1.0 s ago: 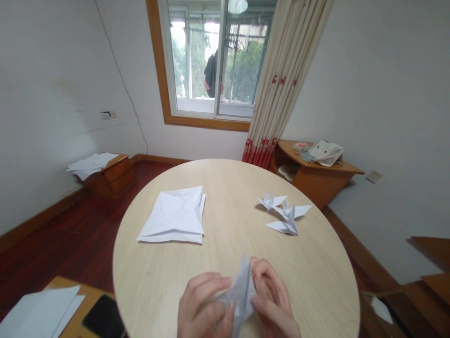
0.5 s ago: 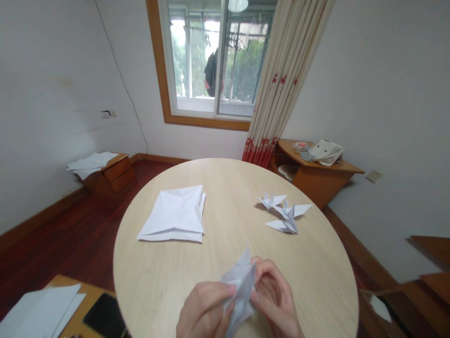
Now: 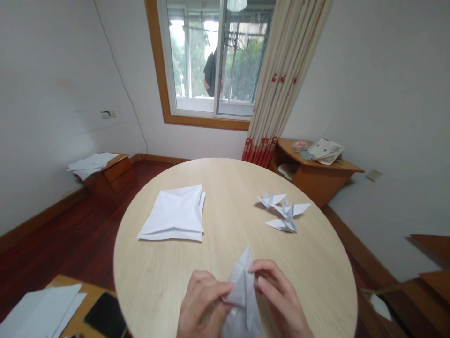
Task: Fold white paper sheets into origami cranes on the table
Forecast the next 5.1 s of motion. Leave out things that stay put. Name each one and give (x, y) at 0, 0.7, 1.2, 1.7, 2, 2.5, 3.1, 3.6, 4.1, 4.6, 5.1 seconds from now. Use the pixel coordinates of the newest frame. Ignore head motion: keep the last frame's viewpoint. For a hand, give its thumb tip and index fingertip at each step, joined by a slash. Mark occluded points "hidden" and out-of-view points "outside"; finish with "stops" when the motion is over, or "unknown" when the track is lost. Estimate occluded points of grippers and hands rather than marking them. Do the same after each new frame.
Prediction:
white paper crane / creased sheet: (242, 293) (245, 298) (234, 303) (236, 285) (232, 280) (235, 283) (185, 205) (180, 205) (175, 211) stops
white paper crane / creased sheet: (286, 223) (286, 223) (286, 223) (286, 223) (286, 223) (286, 223) (286, 223) (285, 223) (284, 230) (254, 315) (238, 319)
left hand: (232, 302)/(235, 290) (237, 291)/(234, 284) (228, 274)/(222, 278) (223, 265)/(223, 260) (231, 285)/(229, 291) (206, 295)/(205, 273) (165, 203)/(161, 191) (159, 199)/(154, 186) (211, 257)/(219, 253) (246, 310)/(251, 289) (220, 296)/(231, 290)
right hand: (258, 279)/(249, 273) (244, 271)/(237, 268) (239, 276)/(231, 276) (244, 298)/(232, 277) (235, 297)/(226, 290) (231, 317)/(212, 288) (289, 249)/(287, 234) (292, 224)/(290, 222) (290, 231)/(282, 227) (257, 288)/(246, 295) (244, 334)/(230, 280)

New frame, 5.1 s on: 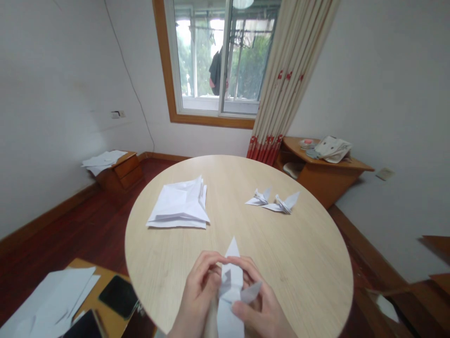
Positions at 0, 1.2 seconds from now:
left hand: (218, 270)/(229, 268) (235, 326)/(227, 298)
right hand: (238, 302)/(228, 261) (228, 293)/(216, 281)

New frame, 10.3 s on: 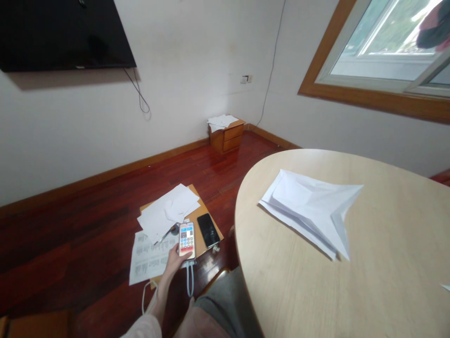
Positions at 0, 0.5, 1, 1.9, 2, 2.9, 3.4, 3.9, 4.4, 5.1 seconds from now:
left hand: (192, 250)/(186, 245) (228, 250)/(224, 240) outside/(366, 331) outside outside outside unknown

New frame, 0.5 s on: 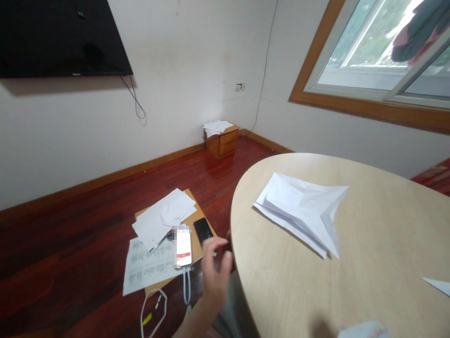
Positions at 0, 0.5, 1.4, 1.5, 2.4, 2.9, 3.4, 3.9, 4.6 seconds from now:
left hand: (224, 252)/(220, 243) outside/(353, 323) outside outside outside unknown

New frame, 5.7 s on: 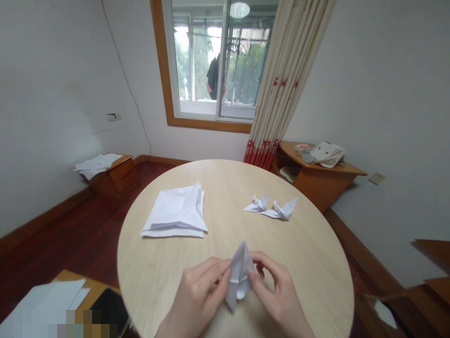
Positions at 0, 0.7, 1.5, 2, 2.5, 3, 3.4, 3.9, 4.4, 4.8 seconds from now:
white paper crane / creased sheet: (240, 274) (242, 278) (241, 251) (245, 285) (221, 269) (234, 275) (231, 271) (238, 279) (231, 287) (234, 279)
left hand: (227, 273)/(242, 269) (236, 280)/(228, 270) (223, 266)/(239, 268) (233, 310)/(244, 309) (222, 272)/(213, 273) (238, 289)/(222, 288) (224, 275)/(220, 254) (219, 292)/(235, 283) (219, 265)/(231, 266) (218, 267)/(232, 253)
right hand: (247, 268)/(242, 272) (248, 259)/(246, 265) (238, 261)/(247, 231) (238, 265)/(237, 254) (243, 288)/(235, 291) (240, 278)/(240, 281) (254, 265)/(242, 266) (252, 267)/(244, 261) (249, 263)/(233, 278) (244, 299)/(251, 236)

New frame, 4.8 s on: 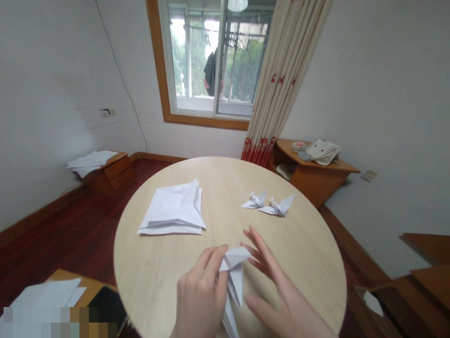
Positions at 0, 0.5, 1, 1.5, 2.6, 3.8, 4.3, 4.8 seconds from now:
white paper crane / creased sheet: (233, 277) (236, 281) (228, 284) (201, 230) (170, 196) stops
white paper crane: (278, 207) (278, 207) (278, 207) (278, 207) hidden (246, 283) (241, 280) (244, 274)
left hand: (217, 264)/(231, 251) (209, 257)/(215, 243) (193, 271)/(207, 258) (174, 216)/(178, 206) (189, 205)/(195, 197) (243, 290)/(242, 260) (235, 273)/(235, 264) (239, 300)/(237, 272)
right hand: (243, 295)/(250, 233) (266, 247)/(267, 223) (259, 272)/(237, 251) (251, 285)/(244, 260) unknown

